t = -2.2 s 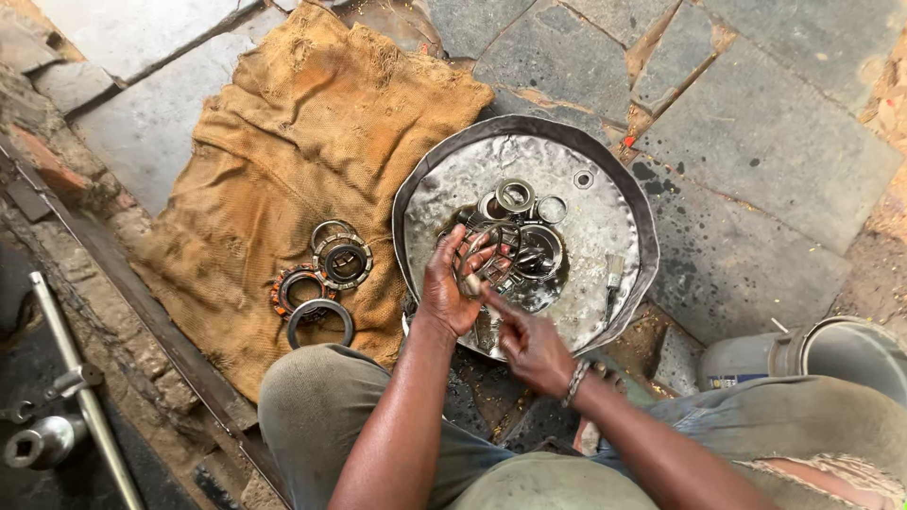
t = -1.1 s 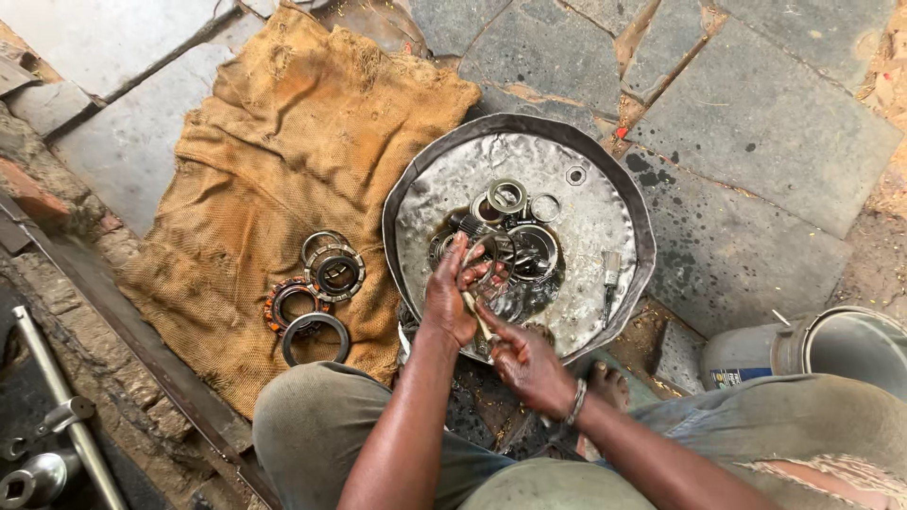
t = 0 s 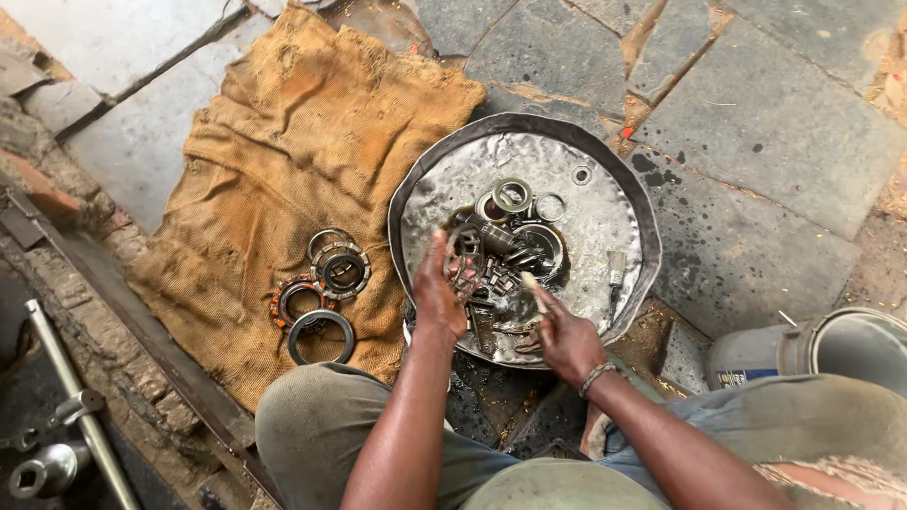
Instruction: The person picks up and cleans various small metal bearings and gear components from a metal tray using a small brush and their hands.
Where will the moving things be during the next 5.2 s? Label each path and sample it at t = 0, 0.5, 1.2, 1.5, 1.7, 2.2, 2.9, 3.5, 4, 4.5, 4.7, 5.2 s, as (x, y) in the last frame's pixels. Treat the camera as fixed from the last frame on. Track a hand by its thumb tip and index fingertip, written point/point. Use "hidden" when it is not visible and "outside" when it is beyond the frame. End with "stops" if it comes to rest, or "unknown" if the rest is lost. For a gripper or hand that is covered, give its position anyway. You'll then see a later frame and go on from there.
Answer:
metal bearing cage ring: (463, 264) (463, 257) (484, 257) (485, 262) (483, 271) (480, 275) (482, 277) (474, 273) (479, 278) (481, 272) (480, 270) (476, 280)
cream toothbrush: (534, 290) (554, 298) (490, 303) (498, 293) (506, 290) (501, 284) (503, 286) (476, 310) (505, 275) (500, 284) (474, 315) (468, 325)
left hand: (437, 239)/(438, 237) (436, 243)/(457, 237) (460, 247)/(472, 242) (465, 245)/(472, 245) (459, 247)/(474, 248) (458, 243)/(473, 240) (470, 249)/(475, 254) (452, 250)/(464, 253) (460, 250)/(469, 251) (456, 248)/(469, 260) (460, 250)/(475, 256) (452, 254)/(462, 252)
right hand: (545, 326)/(543, 294) (561, 318)/(556, 304) (525, 334)/(505, 304) (542, 328)/(512, 305) (542, 335)/(518, 312) (542, 337)/(507, 297) (541, 324)/(510, 301) (521, 346)/(495, 324) (553, 319)/(521, 294) (535, 326)/(510, 299) (492, 343)/(476, 313) (501, 354)/(483, 344)

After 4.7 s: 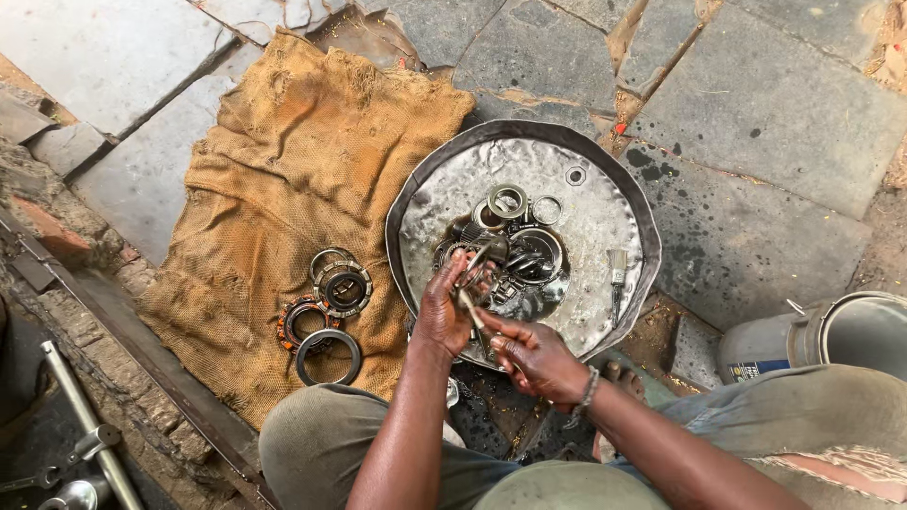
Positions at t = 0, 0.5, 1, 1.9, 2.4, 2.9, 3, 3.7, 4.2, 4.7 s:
metal bearing cage ring: (480, 273) (478, 283) (476, 284) (451, 272) (462, 279) (466, 282) stops
cream toothbrush: (476, 319) (472, 329) (494, 308) (504, 314) (495, 286) (498, 281) (495, 298) (482, 330) (465, 324) (472, 324)
left hand: (459, 255)/(476, 259) (453, 259)/(463, 256) (451, 249)/(470, 263) (425, 257)/(436, 260) (436, 253)/(440, 251) (445, 251)/(459, 257) (445, 249)/(464, 261) (450, 248)/(478, 264) (434, 250)/(485, 260) (439, 250)/(475, 262)
right hand: (495, 346)/(479, 316) (506, 357)/(488, 347) (526, 340)/(501, 318) (515, 330)/(508, 319) (532, 308)/(506, 293) (542, 334)/(515, 300) (534, 325)/(505, 305) (516, 360)/(498, 347) (491, 360)/(474, 331) (511, 355)/(486, 341)

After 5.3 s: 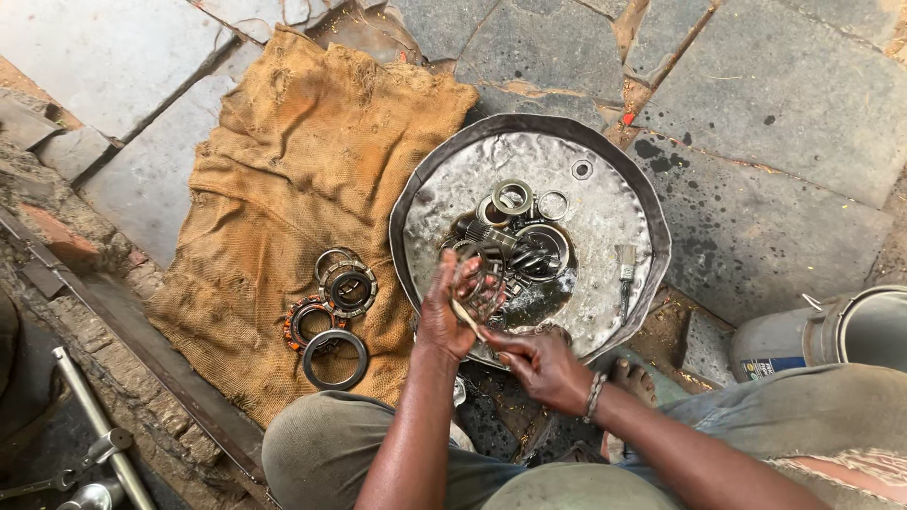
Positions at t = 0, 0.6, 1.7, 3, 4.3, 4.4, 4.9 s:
metal bearing cage ring: (476, 285) (463, 275) (466, 276) (476, 291) (476, 289) (473, 280) (459, 275)
cream toothbrush: (472, 324) (556, 304) (478, 317) (498, 315) (501, 281) (493, 312) (537, 303)
left hand: (447, 257)/(474, 256) (431, 259)/(464, 265) (438, 257)/(449, 255) (451, 264)/(463, 263) (449, 256)/(478, 268) (439, 265)/(453, 263) (423, 265)/(445, 259)
right hand: (502, 356)/(479, 335) (571, 321)/(562, 314) (509, 341)/(493, 332) (541, 334)/(523, 329) (561, 317)/(513, 284) (543, 341)/(504, 322) (563, 313)/(545, 302)

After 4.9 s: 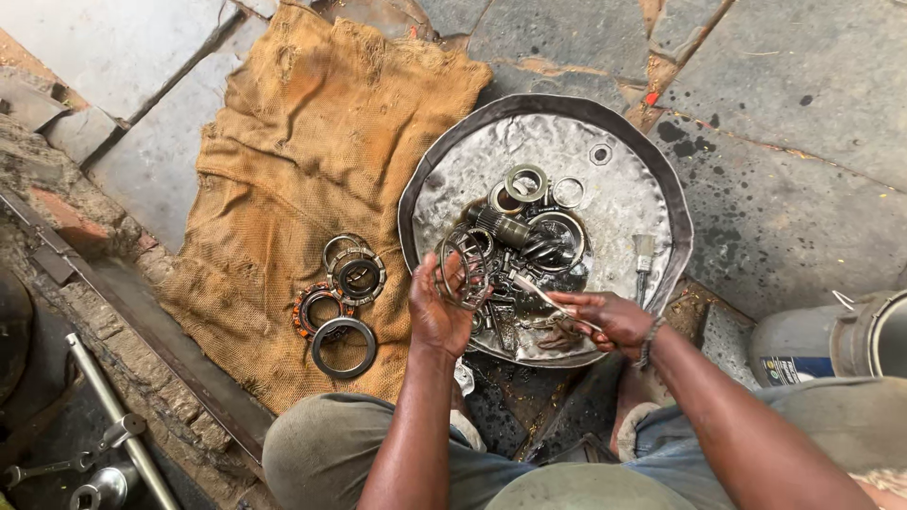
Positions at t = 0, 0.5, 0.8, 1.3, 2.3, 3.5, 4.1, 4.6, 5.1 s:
metal bearing cage ring: (465, 271) (466, 266) (454, 266) (474, 277) (486, 275) (494, 288) (492, 268) (479, 280) (476, 286)
cream toothbrush: (546, 297) (553, 300) (528, 286) (499, 284) (494, 329) (506, 287) (498, 313) (483, 309) (484, 317)
left hand: (427, 260)/(450, 253) (430, 259)/(454, 247) (425, 256)/(445, 241) (439, 260)/(452, 247) (448, 256)/(464, 244) (473, 264)/(476, 255) (461, 252)/(486, 250) (454, 261)/(476, 250) (442, 268)/(458, 254)
right hand: (573, 309)/(554, 297) (555, 316)/(544, 313) (544, 298)/(531, 282) (541, 311)/(515, 290) (504, 346)/(482, 311) (539, 317)/(507, 286) (503, 332)/(488, 291) (495, 333)/(475, 303) (494, 343)/(479, 312)

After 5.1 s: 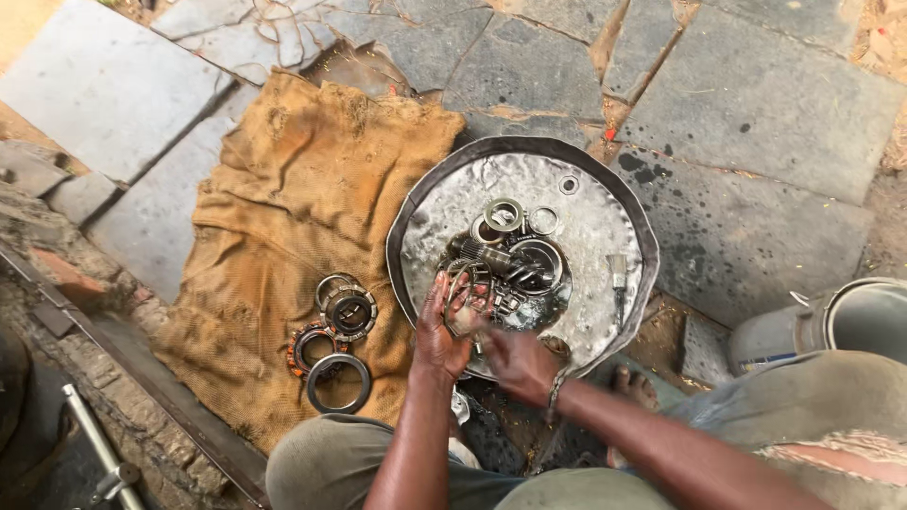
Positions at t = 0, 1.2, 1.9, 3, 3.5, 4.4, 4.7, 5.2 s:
cream toothbrush: (478, 329) (454, 336) (482, 301) (493, 296) (560, 315) (472, 330) (475, 330) (477, 336)
left hand: (436, 280)/(451, 271) (422, 278)/(444, 265) (431, 274)/(462, 272) (444, 274)/(462, 274) (429, 280)/(457, 278) (438, 277)/(453, 268) (441, 269)/(466, 273) (439, 277)/(478, 279)
right hand: (488, 353)/(473, 325) (469, 358)/(447, 318) (504, 327)/(479, 298) (528, 323)/(499, 290) (556, 332)/(558, 317) (503, 348)/(472, 322) (498, 346)/(474, 316) (481, 344)/(466, 310)

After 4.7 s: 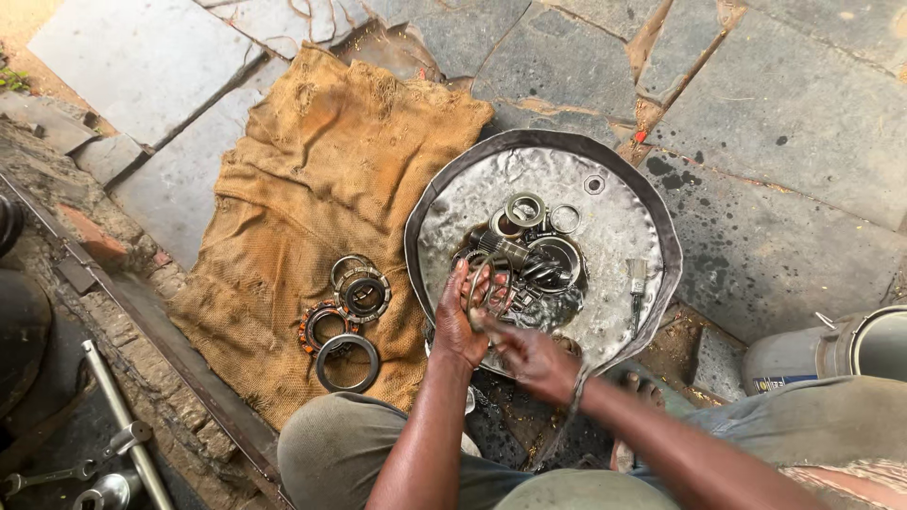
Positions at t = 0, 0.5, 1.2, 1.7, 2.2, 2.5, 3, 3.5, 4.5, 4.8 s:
metal bearing cage ring: (490, 288) (494, 286) (486, 301) (489, 297) (487, 297) (493, 297) (497, 279) (488, 300) (481, 296) (476, 300)
cream toothbrush: (488, 327) (490, 333) (485, 330) (482, 335) (482, 335) (493, 336) (507, 301) (501, 310) (567, 321) (532, 337)
left hand: (459, 264)/(483, 270) (456, 272)/(494, 276) (455, 273)/(484, 274) (454, 264)/(490, 270) (451, 268)/(491, 271) (463, 266)/(490, 271) (472, 270)/(487, 271) (464, 268)/(489, 269) (449, 281)/(482, 281) (449, 280)/(470, 278)
right hand: (510, 345)/(488, 313) (494, 341)/(481, 307) (511, 350)/(487, 321) (497, 354)/(476, 323) (492, 353)/(471, 321) (501, 353)/(488, 325) (525, 327)/(506, 298) (516, 335)/(498, 310) (574, 337)/(569, 313) (536, 344)/(527, 321)

